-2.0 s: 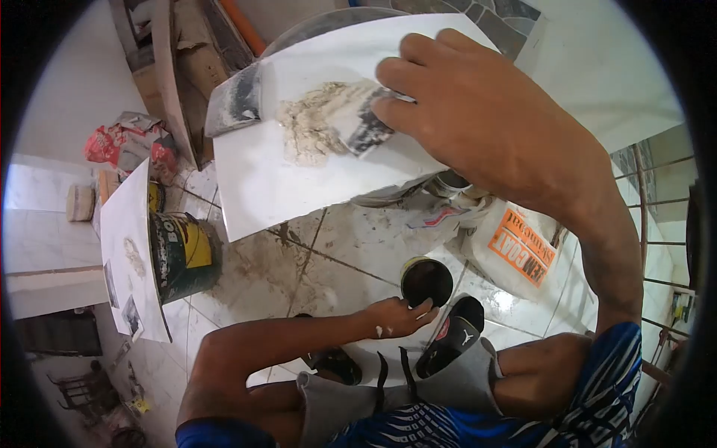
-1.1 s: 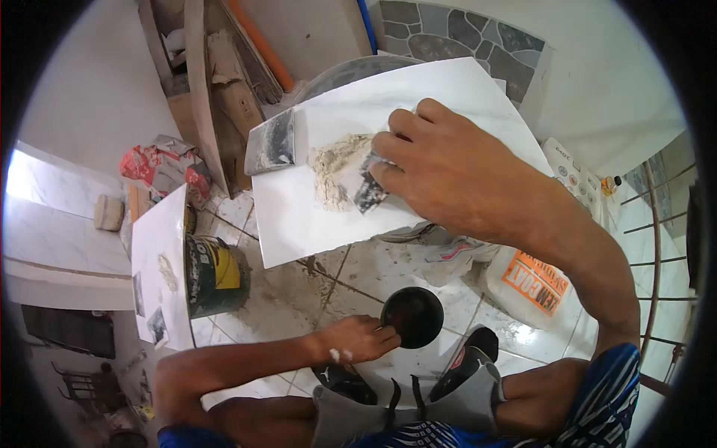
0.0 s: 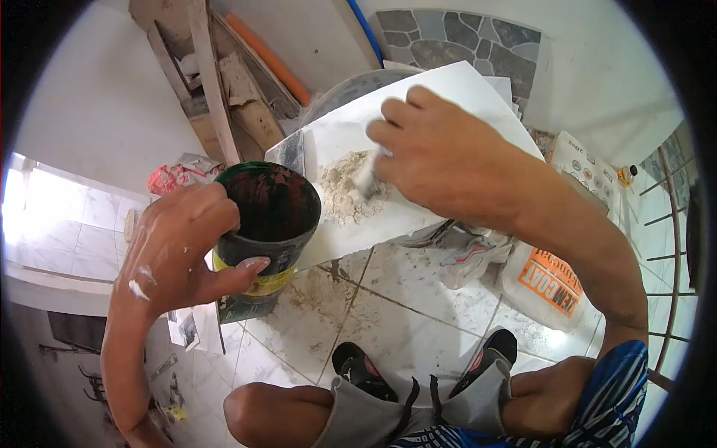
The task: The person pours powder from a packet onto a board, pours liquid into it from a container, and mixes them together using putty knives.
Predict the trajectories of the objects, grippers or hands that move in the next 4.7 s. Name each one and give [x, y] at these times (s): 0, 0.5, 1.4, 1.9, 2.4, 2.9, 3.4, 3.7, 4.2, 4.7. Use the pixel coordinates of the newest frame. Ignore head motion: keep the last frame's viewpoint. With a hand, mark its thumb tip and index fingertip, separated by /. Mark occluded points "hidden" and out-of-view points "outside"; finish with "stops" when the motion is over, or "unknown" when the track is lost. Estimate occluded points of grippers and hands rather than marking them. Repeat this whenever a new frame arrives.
dark green can with yellow label: [262, 226] [278, 210] [282, 205] [280, 205] [304, 332] [396, 314] [420, 300] [413, 300] [397, 304] [394, 304]
putty knife with black grip: [369, 174] [401, 115] [406, 124] [403, 132] [380, 175] [365, 198] [348, 182] [348, 181] [386, 187] [374, 168]
left hand: [250, 261]/[219, 235] [259, 227]/[235, 203] [262, 219]/[243, 195] [253, 226]/[239, 197] [293, 382]/[260, 366] [376, 344]/[375, 330] [398, 319]/[402, 309] [392, 320]/[397, 308] [377, 334]/[374, 319] [376, 333]/[374, 318]
right hand: [410, 173]/[410, 170] [447, 104]/[432, 101] [444, 109]/[440, 109] [443, 119]/[437, 118] [414, 168]/[405, 161] [406, 196]/[381, 181] [374, 171]/[359, 165] [382, 175]/[357, 167] [439, 208]/[400, 181] [429, 173]/[393, 158]

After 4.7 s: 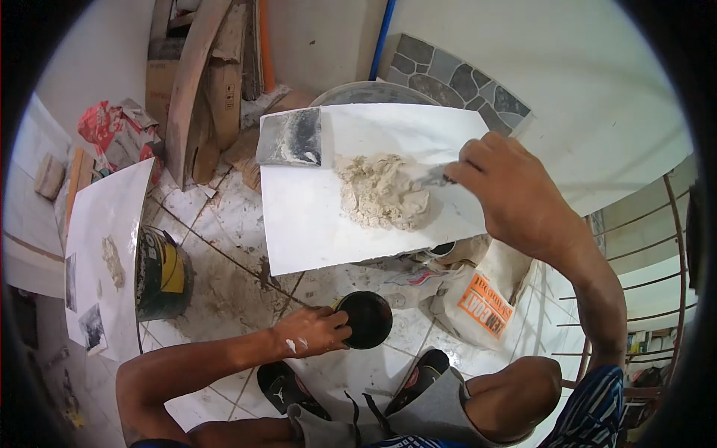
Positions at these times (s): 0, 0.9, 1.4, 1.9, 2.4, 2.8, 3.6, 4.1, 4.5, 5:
dark green can with yellow label: [363, 319] [361, 317] [357, 317] [358, 318] [358, 315] [369, 321] [427, 358] [363, 179] [388, 166] [416, 168]
putty knife with black grip: [431, 177] [435, 161] [455, 158] [413, 198] [446, 202] [425, 188] [467, 172] [495, 179] [499, 184] [501, 185]
left hand: [343, 350]/[340, 334] [340, 346]/[339, 329] [338, 346]/[336, 330] [338, 347]/[336, 330] [338, 345]/[336, 330] [349, 353]/[343, 337] outside/[250, 445] [280, 232]/[253, 164] [327, 199]/[309, 137] [351, 204]/[344, 147]
right hand: [483, 197]/[463, 175] [485, 167]/[463, 159] [487, 155]/[474, 145] [466, 205]/[435, 187] [486, 215]/[455, 195] [465, 201]/[443, 185] [503, 191]/[484, 166] [526, 207]/[515, 178] [523, 221]/[520, 182] [530, 208]/[522, 190]

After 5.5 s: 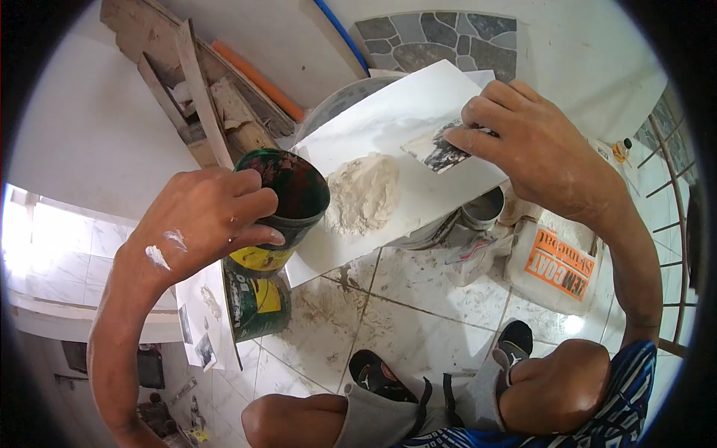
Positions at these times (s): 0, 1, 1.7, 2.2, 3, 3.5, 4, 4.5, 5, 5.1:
dark green can with yellow label: [277, 213] [256, 214] [333, 318] [391, 298] [403, 301] stops
putty knife with black grip: [438, 148] [432, 150] [340, 182] [322, 193] [345, 172] [316, 166] [361, 118] [421, 245] [358, 221] [347, 210]
putty knife with gray crusted grip: [292, 173] [292, 173] [292, 173] [292, 173] [292, 173] [292, 173] [304, 173] [292, 140] [344, 157] [355, 155]
left hand: [266, 244]/[245, 219] [245, 255]/[217, 226] [328, 350]/[319, 338] [392, 327]/[385, 318] [364, 333]/[363, 327] [264, 183]/[248, 173] [291, 178]/[265, 161] [260, 141]/[270, 130] [299, 169]/[300, 156] [314, 172]/[314, 158]
right hand: [493, 151]/[468, 137] [491, 153]/[455, 140] [387, 168]/[358, 167] [356, 186]/[321, 191] [372, 147]/[340, 159] [351, 146]/[320, 160] [384, 113]/[386, 111] [436, 240]/[436, 248] [352, 196]/[366, 209] [340, 195]/[360, 209]

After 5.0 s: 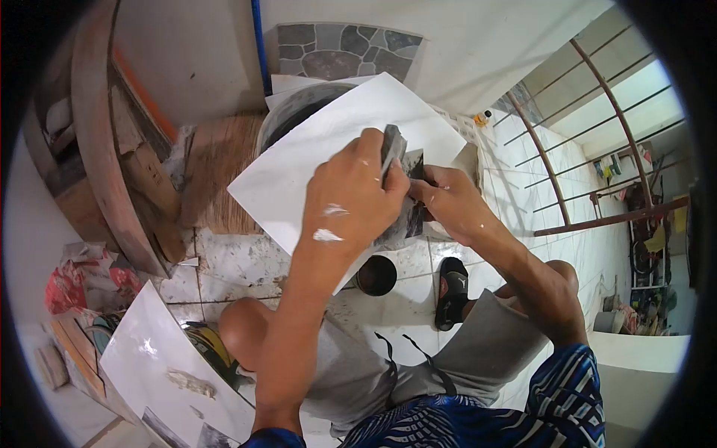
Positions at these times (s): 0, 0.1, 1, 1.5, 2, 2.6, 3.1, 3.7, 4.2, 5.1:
putty knife with black grip: [410, 202] [408, 195] [383, 222] [434, 172] [392, 168] [423, 143] [345, 138] [376, 210] [384, 194] [354, 122]
putty knife with gray crusted grip: [392, 153] [387, 152] [360, 180] [327, 147] [340, 156] [295, 158] [250, 162] [257, 159] [263, 159] [252, 165]
left hand: [392, 164]/[372, 152] [390, 166]/[372, 155] [360, 187]/[353, 163] [329, 150]/[311, 136] [338, 152]/[316, 148] [287, 151]/[268, 146] [233, 158]/[223, 157] [237, 158]/[226, 155] [243, 159]/[230, 152] [231, 165]/[218, 159]
right hand: [410, 183]/[406, 193] [410, 182]/[410, 192] [392, 215]/[384, 214] [448, 162]/[448, 173] [393, 151]/[404, 153] [429, 127]/[441, 134] [350, 131]/[347, 126] [410, 231]/[380, 210] [409, 225]/[384, 198] [352, 108]/[338, 97]

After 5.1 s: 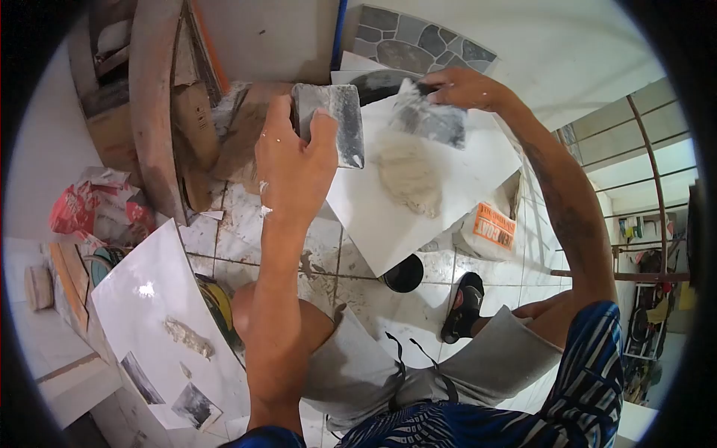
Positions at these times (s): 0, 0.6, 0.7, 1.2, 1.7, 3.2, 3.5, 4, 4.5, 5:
putty knife with black grip: [430, 114] [444, 189] [456, 189] [483, 228] [457, 210] [472, 176] [450, 177] [473, 128] [312, 140] [370, 187]
putty knife with gray crusted grip: [329, 124] [333, 119] [346, 118] [393, 130] [450, 170] [391, 126] [424, 135] [354, 103] [221, 106] [224, 109]
left hand: [323, 111]/[303, 104] [326, 106]/[309, 101] [339, 104]/[323, 99] [392, 129]/[377, 107] [447, 175]/[444, 146] [393, 119]/[371, 100] [428, 138]/[408, 127] [348, 92]/[331, 80] [173, 126]/[183, 99] [173, 131]/[182, 101]
right hand: [433, 101]/[420, 87] [466, 219]/[445, 197] [473, 229]/[452, 203] [504, 227]/[502, 229] [470, 192]/[460, 194] [485, 165]/[488, 174] [451, 152]/[466, 161] [501, 126]/[495, 113] [332, 107]/[310, 115] [365, 157]/[349, 166]

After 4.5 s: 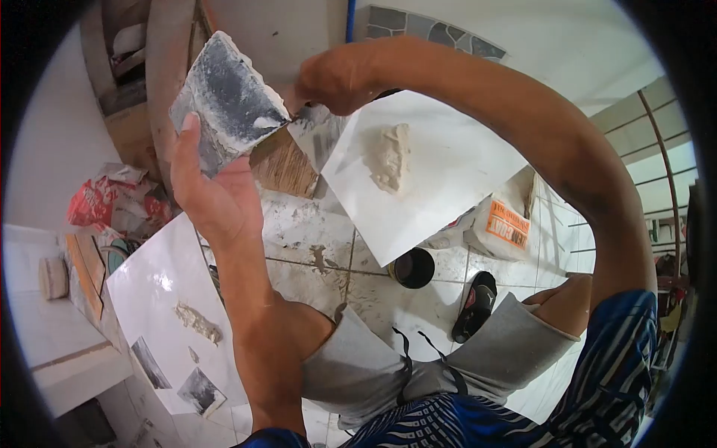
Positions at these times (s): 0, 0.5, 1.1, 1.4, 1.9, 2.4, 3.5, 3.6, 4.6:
putty knife with black grip: [317, 133] [374, 178] [449, 112] [489, 137] [445, 155] [487, 187] [513, 177] [509, 176] [466, 125]
putty knife with gray crusted grip: [229, 102] [232, 105] [321, 86] [347, 99] [399, 132] [407, 125] [388, 118] [376, 121] [367, 119]
left hand: [185, 119]/[195, 96] [185, 123]/[194, 98] [285, 87]/[289, 70] [331, 86]/[329, 83] [402, 128]/[379, 122] [407, 133]/[391, 116] [390, 119]/[375, 107] [378, 111]/[362, 104] [366, 112]/[346, 107]
right hand: [335, 102]/[315, 110] [369, 149]/[354, 159] [492, 115]/[475, 103] [500, 121]/[498, 124] [448, 139]/[461, 146] [505, 180]/[501, 183] [522, 168]/[520, 172] [517, 173]/[520, 176] [479, 108]/[477, 113]

